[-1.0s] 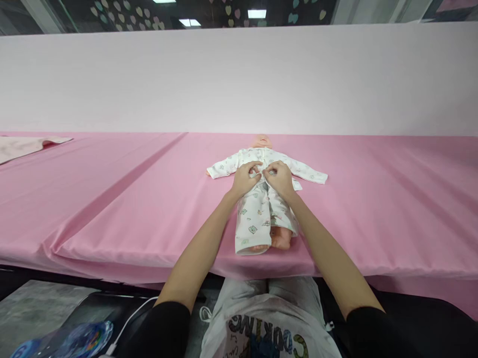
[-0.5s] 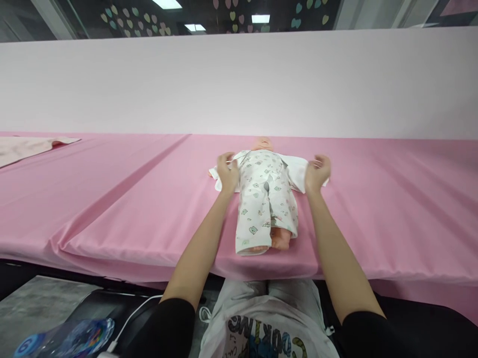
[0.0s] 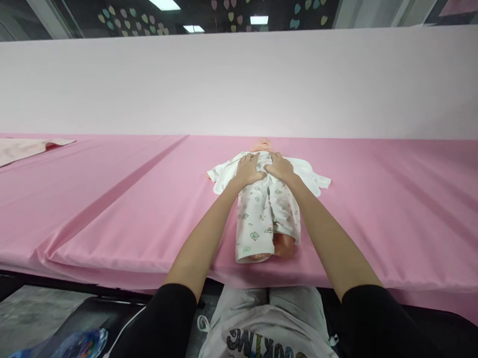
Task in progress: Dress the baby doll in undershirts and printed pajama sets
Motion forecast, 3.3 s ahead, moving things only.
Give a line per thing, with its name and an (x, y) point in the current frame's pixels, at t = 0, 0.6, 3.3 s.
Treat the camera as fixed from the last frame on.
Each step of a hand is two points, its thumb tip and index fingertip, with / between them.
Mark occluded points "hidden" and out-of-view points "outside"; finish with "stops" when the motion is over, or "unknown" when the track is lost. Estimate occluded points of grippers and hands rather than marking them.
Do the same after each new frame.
white pajama pants with green print: (267, 207) (265, 229) outside
left hand: (264, 174)/(260, 155) (268, 220)/(253, 208) unknown
right hand: (267, 167)/(269, 155) (276, 219)/(287, 207) unknown

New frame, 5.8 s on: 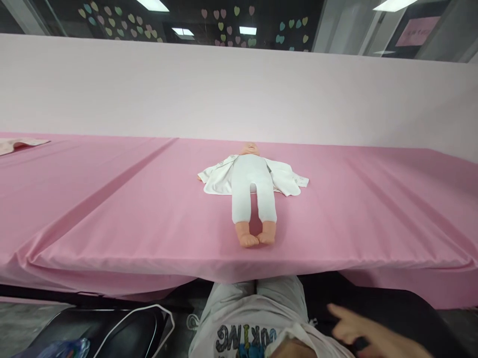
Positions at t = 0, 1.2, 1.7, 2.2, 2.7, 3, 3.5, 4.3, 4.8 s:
white pajama top with green print: (279, 176) (279, 176) (279, 176) (278, 176) (273, 175) stops

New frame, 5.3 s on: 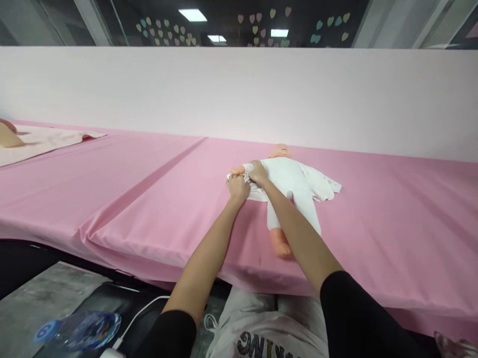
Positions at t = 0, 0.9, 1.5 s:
left hand: (245, 182)/(244, 178) (285, 183)/(282, 179) (270, 179)/(267, 174)
right hand: (253, 172)/(250, 162) (305, 171)/(302, 169) (312, 182)/(316, 174)

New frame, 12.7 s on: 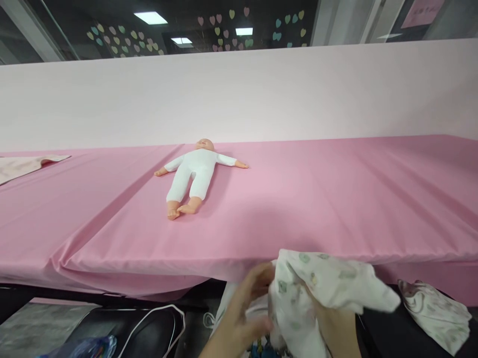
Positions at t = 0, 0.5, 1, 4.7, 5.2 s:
white pajama top with green print: (314, 293) (313, 319) (283, 320) (439, 320) (439, 320)
left hand: (270, 315)/(271, 267) (299, 357)/(289, 278) unknown

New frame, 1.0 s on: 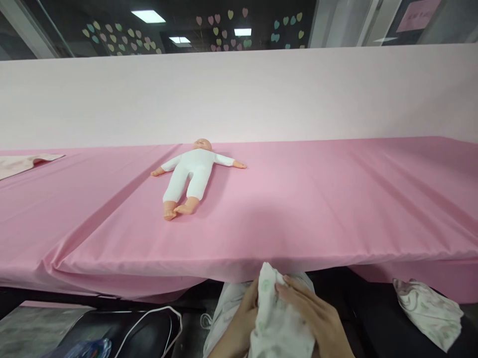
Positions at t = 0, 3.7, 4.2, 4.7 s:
white pajama top with green print: (279, 320) (431, 318) stops

